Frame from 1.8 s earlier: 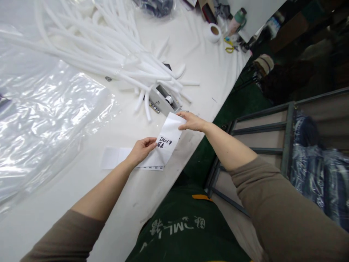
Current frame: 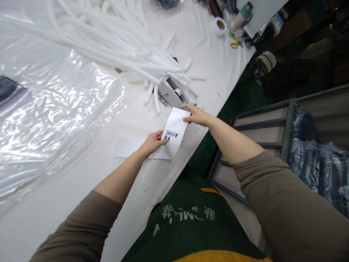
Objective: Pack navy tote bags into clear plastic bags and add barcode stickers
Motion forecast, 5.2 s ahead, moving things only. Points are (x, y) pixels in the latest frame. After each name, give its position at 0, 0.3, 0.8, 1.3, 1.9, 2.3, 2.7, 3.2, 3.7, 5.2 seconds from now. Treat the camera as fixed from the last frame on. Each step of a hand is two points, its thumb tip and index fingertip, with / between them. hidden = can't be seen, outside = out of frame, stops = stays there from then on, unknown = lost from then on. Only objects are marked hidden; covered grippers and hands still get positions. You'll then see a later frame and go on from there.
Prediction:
white barcode sticker sheet: (170, 138) (170, 139) (168, 139) (167, 138) (166, 139) (166, 138) (165, 139) (164, 140) (164, 139) (148, 152)
left hand: (171, 141)/(170, 132) (169, 142)/(169, 132) (165, 143)/(166, 134) (163, 143)/(164, 134) (161, 143)/(162, 134) (163, 145)/(162, 134) (163, 145)/(162, 134) (162, 146)/(162, 135) (162, 145)/(162, 135) (141, 155)/(142, 157)
right hand: (184, 121)/(179, 109) (183, 121)/(178, 109) (179, 121)/(175, 110) (178, 121)/(173, 110) (177, 122)/(172, 111) (175, 123)/(171, 111) (175, 124)/(171, 112) (175, 123)/(170, 112) (175, 122)/(169, 112) (157, 153)/(154, 143)

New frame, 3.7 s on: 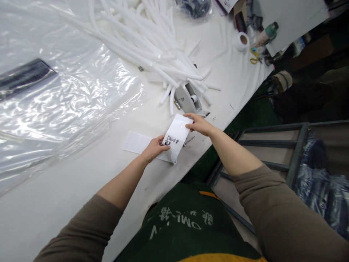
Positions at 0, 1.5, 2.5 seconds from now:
white barcode sticker sheet: (173, 142) (155, 151) (158, 140)
left hand: (172, 148)/(172, 137) (149, 153)/(150, 155) (154, 139)/(145, 137)
right hand: (187, 127)/(183, 116) (164, 154)/(162, 143) (175, 113)/(174, 112)

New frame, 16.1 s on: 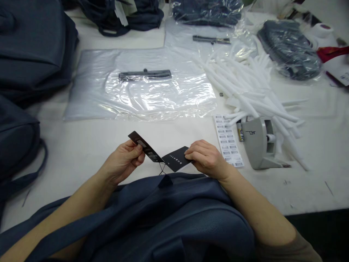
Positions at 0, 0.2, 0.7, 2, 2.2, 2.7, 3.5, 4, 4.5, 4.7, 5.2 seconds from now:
navy tote bag: (153, 222) (153, 222) (153, 222) (153, 222) (153, 222) (153, 222) (124, 233) (143, 171) (116, 186) (127, 204) (131, 209)
black and white hang tag with QR code: (146, 146) (142, 145) (145, 147) (184, 156) (182, 154) (174, 155) hidden hidden hidden hidden hidden
black and white hang tag with barcode: (177, 158) (177, 157) (182, 160) (195, 164) hidden hidden hidden hidden hidden hidden hidden
left hand: (144, 147)/(143, 146) (142, 145)/(141, 143) (145, 145)/(144, 143) (173, 159)/(178, 157) (173, 156)/(173, 152) unknown
right hand: (191, 155)/(186, 160) (191, 155)/(187, 159) (186, 149)/(184, 149) (190, 139)/(188, 141) (194, 135)/(189, 133) (183, 151)/(179, 153) (181, 250)/(170, 240) (181, 148)/(178, 169) (191, 161)/(183, 145) (180, 153)/(184, 151) (189, 145)/(190, 135)

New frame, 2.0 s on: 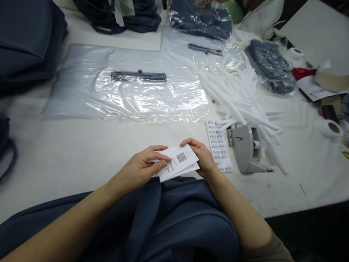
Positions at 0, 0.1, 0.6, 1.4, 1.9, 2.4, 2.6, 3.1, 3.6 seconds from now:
navy tote bag: (147, 224) (147, 224) (147, 224) (108, 249) (133, 176) (102, 194) (114, 213) (119, 217) (90, 253)
black and white hang tag with QR code: (178, 161) (176, 159) (167, 159) hidden hidden hidden hidden hidden hidden
left hand: (167, 164)/(171, 162) (167, 161)/(167, 157) unknown
right hand: (184, 144)/(182, 146) (189, 140)/(183, 138) (177, 155)/(172, 158) outside/(160, 253) (174, 152)/(170, 173) (184, 166)/(176, 149) (173, 157)/(177, 155) (182, 149)/(184, 140) (167, 173)/(148, 169)

